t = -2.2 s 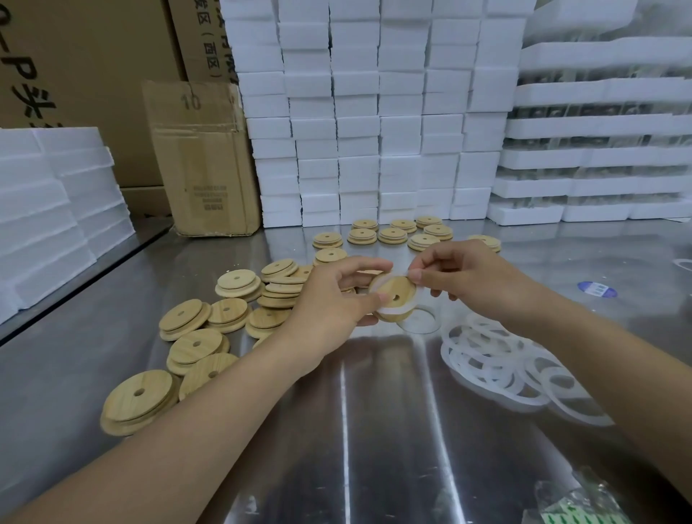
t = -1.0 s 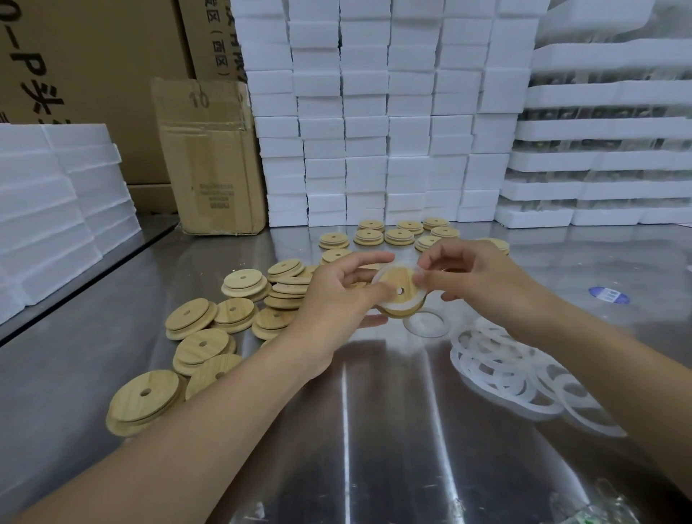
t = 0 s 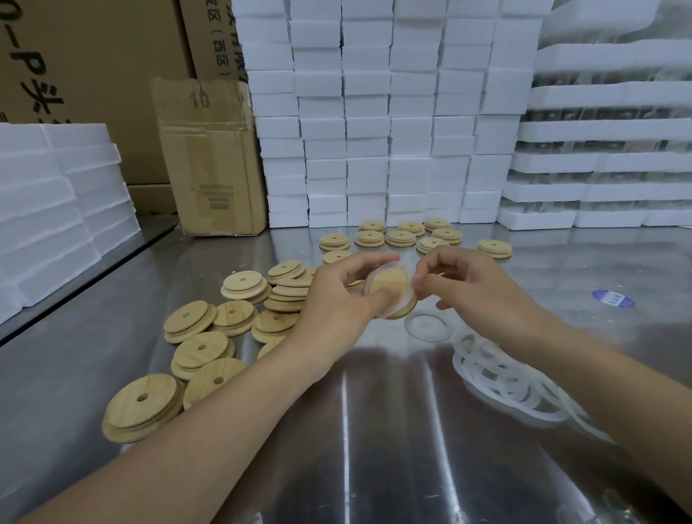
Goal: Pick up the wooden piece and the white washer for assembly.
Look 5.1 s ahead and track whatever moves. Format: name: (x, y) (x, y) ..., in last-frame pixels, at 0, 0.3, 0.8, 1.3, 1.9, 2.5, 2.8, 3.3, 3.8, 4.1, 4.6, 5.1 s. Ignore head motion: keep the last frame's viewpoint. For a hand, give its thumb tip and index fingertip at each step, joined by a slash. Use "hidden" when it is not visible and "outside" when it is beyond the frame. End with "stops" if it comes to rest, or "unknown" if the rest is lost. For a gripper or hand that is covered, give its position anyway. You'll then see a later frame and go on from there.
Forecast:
round wooden lid: (393, 292) (395, 299) (396, 293) (404, 304) (399, 306) (403, 294) (403, 297) (399, 283) (461, 281) (461, 297) (413, 250) (413, 250)
white ring washer: (389, 290) (391, 297) (392, 294) (403, 303) (398, 305) (402, 292) (401, 297) (397, 282) (459, 282) (459, 298) hidden hidden
left hand: (397, 291)/(398, 257) (398, 292)/(401, 268) (400, 286)/(399, 250) (402, 283)/(401, 263) (394, 290)/(397, 272) (389, 279)/(392, 259) (388, 283)/(395, 269) (379, 275)/(383, 255) (387, 282)/(388, 259) (381, 284)/(392, 269) (380, 285)/(395, 274) (335, 281)/(343, 262)
right hand: (416, 280)/(415, 284) (410, 280)/(412, 286) (414, 279)/(416, 291) (414, 278)/(415, 284) (406, 287)/(410, 289) (439, 248)/(437, 253) (409, 285)/(404, 272) (417, 255)/(427, 294) (463, 262)/(475, 270) (464, 282)/(478, 289) (468, 295)/(458, 249) (446, 298)/(439, 296)

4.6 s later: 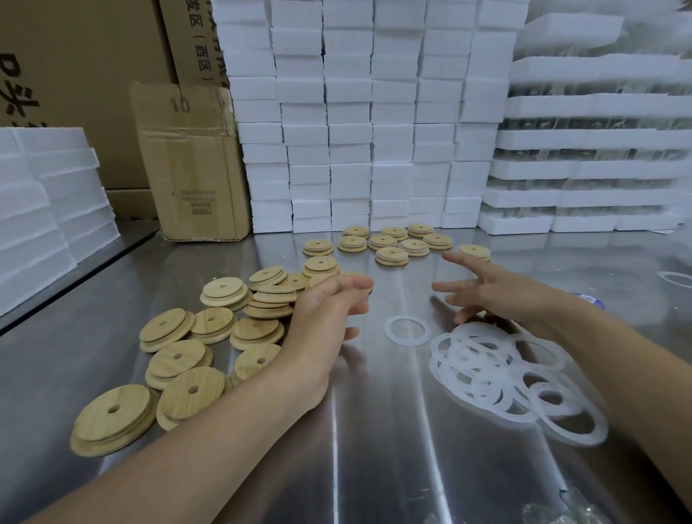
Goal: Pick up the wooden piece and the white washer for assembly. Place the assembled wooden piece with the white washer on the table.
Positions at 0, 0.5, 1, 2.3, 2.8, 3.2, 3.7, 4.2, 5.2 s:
round wooden lid: (285, 283) (286, 284) (286, 285) (360, 310) (374, 315) (374, 313) stops
white ring washer: (407, 331) (407, 331) (409, 333) (382, 314) (378, 317) (375, 314) stops
left hand: (358, 291)/(373, 280) (315, 287)/(323, 268) (297, 288)/(292, 275) (363, 308)/(373, 295) (374, 303)/(397, 278) (369, 296)/(394, 276) (361, 294)/(388, 278) (356, 293)/(381, 275) (355, 293)/(381, 285)
right hand: (447, 299)/(437, 254) (425, 303)/(418, 300) (403, 322)/(402, 319) (391, 295)/(387, 302) (375, 299)/(380, 303) (382, 291)/(379, 294) (386, 288)/(383, 294) (392, 289)/(391, 299) (390, 309)/(396, 323)

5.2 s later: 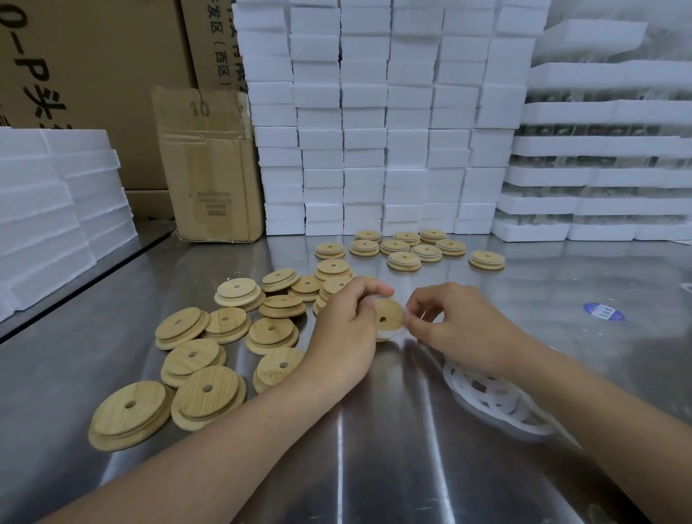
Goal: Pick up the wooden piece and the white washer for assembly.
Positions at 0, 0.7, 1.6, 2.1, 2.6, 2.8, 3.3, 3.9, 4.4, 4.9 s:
round wooden lid: (385, 317) (393, 312) (387, 308) (390, 314) (372, 310) (379, 319) (388, 313) (383, 321) (377, 314) (384, 320)
white ring washer: (387, 319) (392, 312) (388, 308) (390, 314) (368, 313) (378, 318) (390, 312) (383, 320) (379, 315) (386, 320)
left hand: (368, 297)/(395, 290) (388, 306)/(383, 291) (382, 301)/(382, 284) (391, 304)/(393, 282) (371, 301)/(374, 283) (384, 305)/(385, 283) (388, 303)/(388, 276) (390, 303)/(391, 289) (374, 301)/(378, 278) (388, 306)/(387, 284)
right hand: (403, 314)/(409, 328) (405, 300)/(408, 291) (416, 291)/(421, 299) (399, 300)/(405, 299) (438, 260)/(440, 273) (390, 306)/(402, 307) (409, 287)/(409, 294) (390, 304)/(400, 305) (422, 287)/(430, 298) (399, 304)/(405, 312)

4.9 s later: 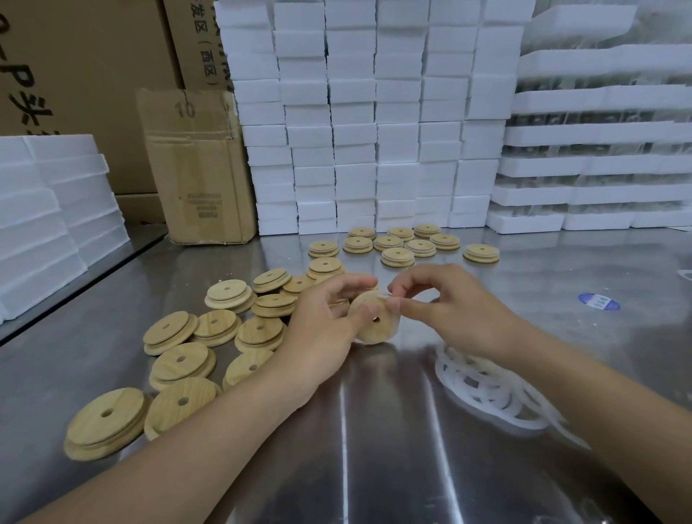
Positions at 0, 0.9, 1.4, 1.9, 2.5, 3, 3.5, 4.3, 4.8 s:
round wooden lid: (374, 318) (379, 321) (394, 314) (375, 310) (378, 309) (388, 318) (380, 298) (418, 294) (468, 298)
white ring washer: (376, 318) (380, 318) (395, 311) (375, 308) (379, 308) (388, 318) (381, 298) (418, 295) (468, 299)
left hand: (378, 303)/(376, 281) (377, 304)/(382, 283) (383, 306)/(392, 283) (362, 302)/(374, 283) (363, 303)/(379, 281) (382, 308)/(377, 277) (365, 292)/(358, 270) (363, 289)/(361, 272) (361, 289)/(369, 279)
right hand: (389, 301)/(396, 309) (394, 300)/(397, 308) (413, 286)/(416, 295) (392, 303)/(404, 308) (411, 271)/(412, 281) (390, 298)/(391, 295) (398, 274)/(390, 286) (424, 278)/(426, 280) (471, 285)/(480, 290)

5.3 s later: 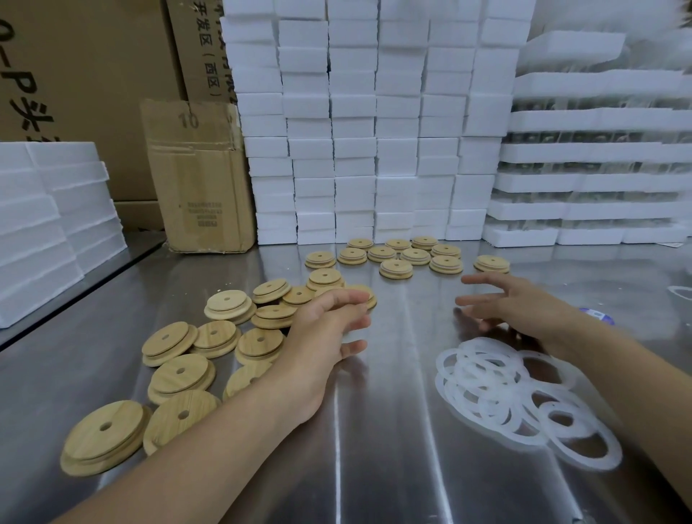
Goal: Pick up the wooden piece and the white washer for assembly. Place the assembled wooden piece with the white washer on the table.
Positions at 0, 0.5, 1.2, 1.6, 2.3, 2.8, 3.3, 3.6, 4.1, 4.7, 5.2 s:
round wooden lid: hidden hidden (381, 337) (379, 347) (360, 317) (375, 323) (385, 331) (383, 330) (381, 330) (383, 337) (385, 331)
white ring washer: hidden hidden hidden (464, 372) (413, 324) (382, 338) (385, 329) stops
left hand: (362, 304)/(371, 294) (363, 326)/(373, 300) (407, 349)/(391, 302) (402, 356)/(378, 321) (358, 329)/(370, 292) (362, 348)/(381, 294) (378, 325)/(397, 291) (373, 320)/(397, 298) (373, 318)/(366, 314) (374, 327)/(369, 323) (374, 333)/(363, 329)
right hand: (465, 310)/(460, 282) (460, 304)/(460, 300) (460, 332)/(451, 328) (450, 352)/(448, 354) (401, 308)/(403, 298) (384, 317)/(389, 306) (392, 308)/(396, 300) (395, 308)/(391, 305) (402, 321)/(400, 312) (404, 324)/(403, 313) (403, 328)/(406, 323)

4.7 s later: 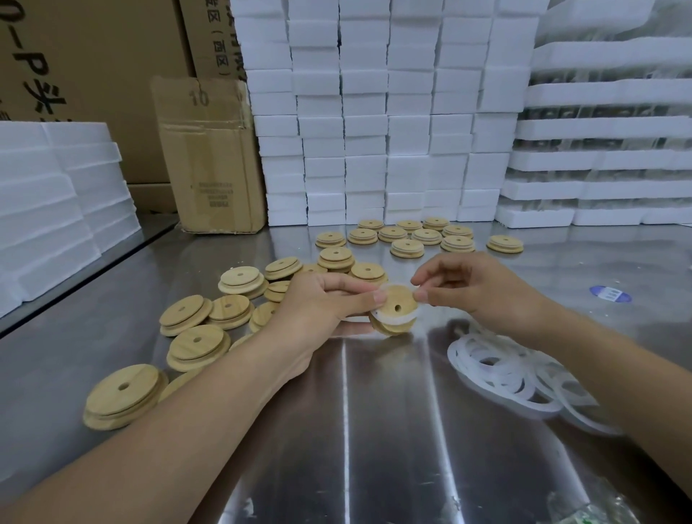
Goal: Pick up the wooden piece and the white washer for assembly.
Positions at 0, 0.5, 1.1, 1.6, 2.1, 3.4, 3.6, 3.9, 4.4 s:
round wooden lid: (396, 309) (397, 304) (398, 304) (399, 291) (390, 284) (380, 301) (382, 297) (374, 289) (371, 288)
white ring washer: (395, 306) (397, 302) (397, 302) (397, 291) (390, 285) (379, 300) (382, 296) (375, 293) (371, 287)
left hand: (387, 299)/(381, 295) (386, 306)/(375, 301) (385, 315)/(383, 294) (395, 312)/(386, 289) (392, 295)/(388, 286) (387, 277)/(388, 287) (386, 274)/(391, 279) (373, 265)/(381, 271) (381, 274)/(371, 268)
right hand: (417, 297)/(416, 286) (415, 301)/(418, 297) (421, 310)/(427, 312) (421, 281)/(423, 282) (414, 275)/(417, 283) (395, 286)/(400, 288) (402, 277)/(404, 287) (415, 271)/(416, 282) (393, 282)/(404, 291)

